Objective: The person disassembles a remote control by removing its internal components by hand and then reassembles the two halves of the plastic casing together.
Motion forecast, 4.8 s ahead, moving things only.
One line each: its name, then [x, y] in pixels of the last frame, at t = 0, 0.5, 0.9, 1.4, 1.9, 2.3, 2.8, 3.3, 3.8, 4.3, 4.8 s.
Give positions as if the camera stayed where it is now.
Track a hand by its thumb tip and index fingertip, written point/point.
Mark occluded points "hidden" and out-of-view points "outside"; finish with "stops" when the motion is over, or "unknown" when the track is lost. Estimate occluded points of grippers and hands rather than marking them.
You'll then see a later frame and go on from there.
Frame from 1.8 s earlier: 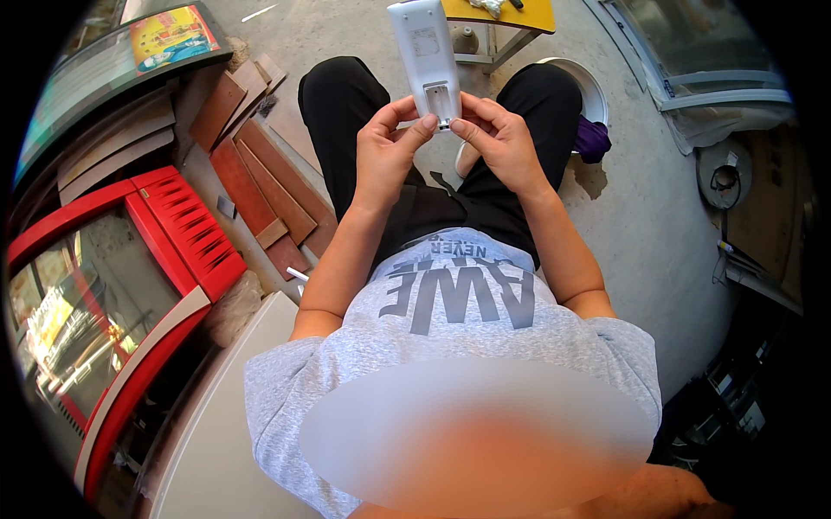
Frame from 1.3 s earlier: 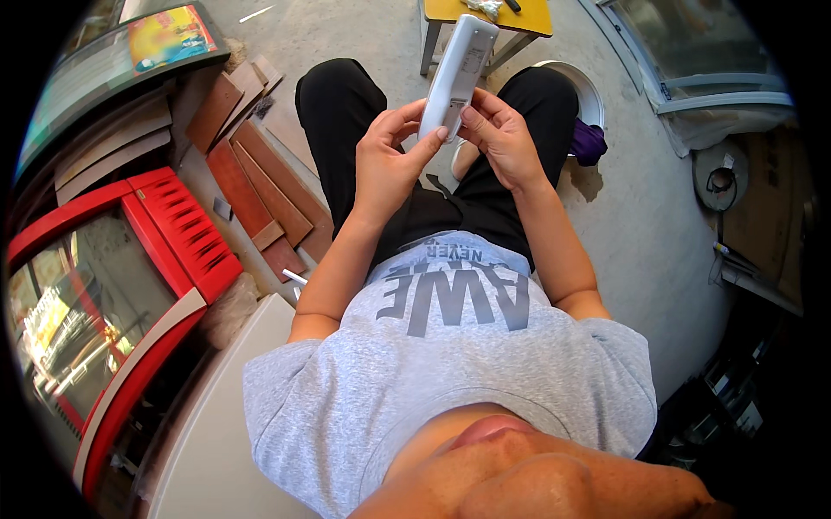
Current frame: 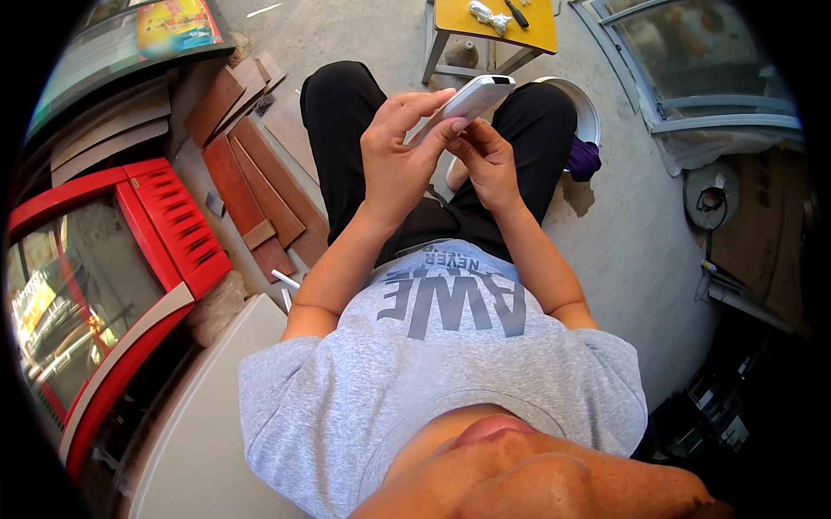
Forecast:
white remote control: [462, 109] [455, 124] [439, 126] [436, 131] [408, 117] [424, 128] [439, 128] [444, 131] [452, 131] [451, 129] [445, 133]
left hand: [459, 121]/[451, 94] [467, 132]/[455, 104] [426, 130]/[419, 108] [408, 131]/[413, 108] [324, 107]/[339, 88] [427, 144]/[429, 112] [426, 137]/[430, 115] [428, 135]/[425, 109] [426, 139]/[421, 118] [424, 134]/[418, 119] [433, 142]/[426, 127]
right hand: [450, 141]/[449, 111] [451, 147]/[447, 120] [454, 145]/[457, 112] [448, 133]/[449, 112] [438, 149]/[450, 117] [450, 146]/[456, 120] [451, 144]/[459, 120] [457, 143]/[466, 121] [450, 147]/[449, 119] [455, 137]/[456, 119] [444, 142]/[442, 121]

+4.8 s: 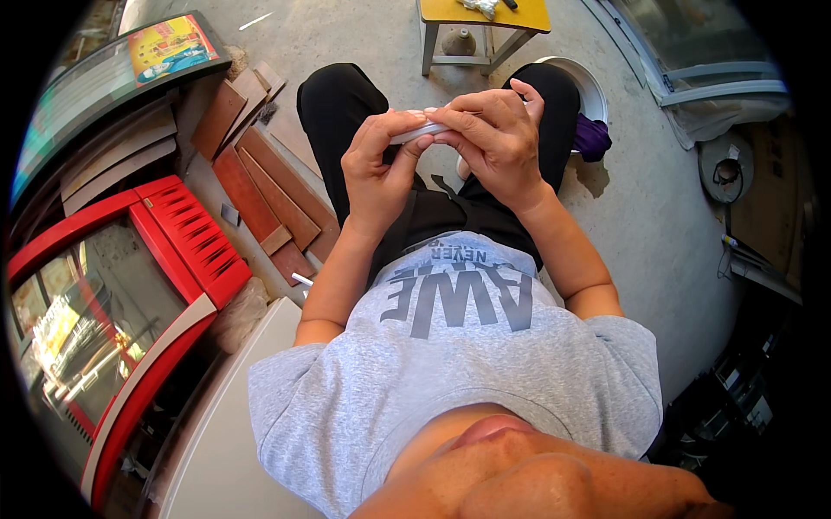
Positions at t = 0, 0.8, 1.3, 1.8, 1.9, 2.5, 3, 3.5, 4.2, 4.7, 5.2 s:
left hand: [428, 137]/[419, 122] [424, 131]/[418, 120] [384, 121]/[386, 113] [373, 136]/[374, 120] [373, 137]/[371, 121] [416, 147]/[403, 125] [425, 146]/[407, 127] [423, 143]/[406, 130] [431, 141]/[415, 131] [416, 145]/[403, 123] [415, 144]/[409, 134]
right hand: [439, 136]/[433, 114] [439, 131]/[439, 118] [481, 120]/[484, 82] [476, 125]/[487, 99] [475, 126]/[484, 95] [447, 144]/[449, 112] [448, 143]/[458, 119] [434, 143]/[433, 121] [436, 139]/[433, 125] [447, 135]/[445, 114] [442, 143]/[445, 126]

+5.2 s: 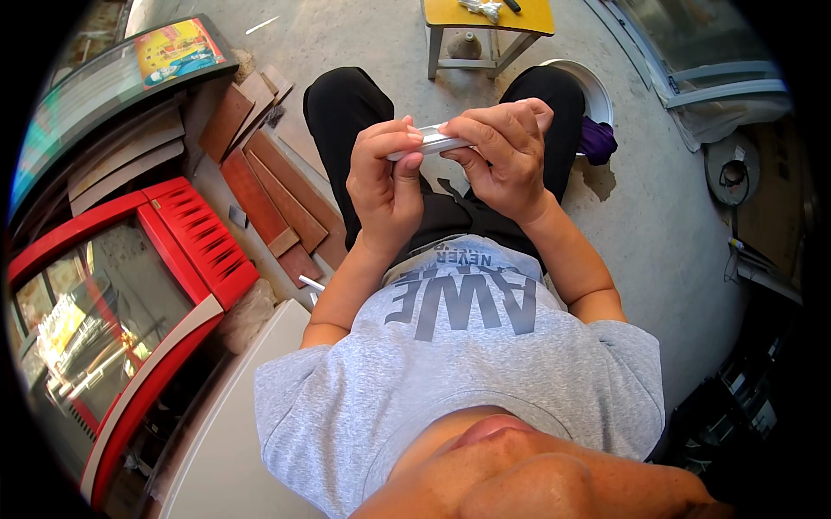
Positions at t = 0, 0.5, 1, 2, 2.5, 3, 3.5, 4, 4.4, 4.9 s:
white remote control: [444, 140] [461, 106] [471, 111] [469, 100] [488, 119] [491, 124] [495, 104] [480, 112] [477, 113] [411, 118]
left hand: [419, 148]/[413, 139] [357, 103]/[383, 76] [406, 115]/[429, 110] [446, 121]/[447, 114] [464, 155]/[463, 148] [472, 150]/[463, 149] [477, 126]/[476, 123] [463, 142]/[461, 130] [467, 138]/[456, 127] [418, 129]/[412, 103]
right hand: [447, 147]/[449, 130] [482, 86]/[461, 84] [485, 88]/[452, 90] [493, 85]/[470, 82] [510, 111]/[491, 98] [512, 116]/[495, 100] [521, 89]/[493, 88] [505, 97]/[479, 91] [501, 95]/[472, 93] [471, 140]/[467, 106]

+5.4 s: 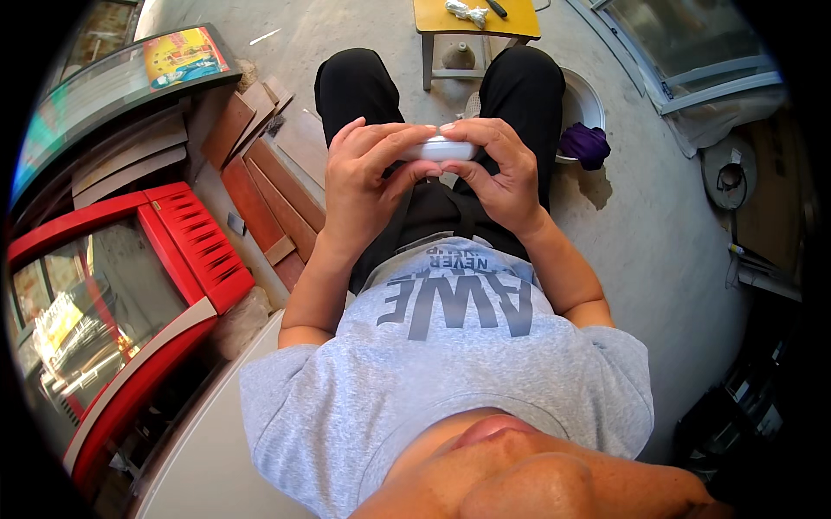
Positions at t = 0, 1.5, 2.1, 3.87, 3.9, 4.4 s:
white remote control: [418, 149] [406, 134] [401, 148] [423, 148] [422, 148] [378, 131]
left hand: [435, 169]/[427, 131] [381, 139]/[381, 101] [414, 175]/[383, 139] [412, 156]/[394, 125] [412, 159]/[399, 131] [368, 139]/[359, 130]
right hand: [443, 164]/[449, 133] [459, 156]/[473, 121] [428, 160]/[431, 138] [433, 154]/[435, 139] [432, 154]/[432, 139] [379, 136]/[378, 124]

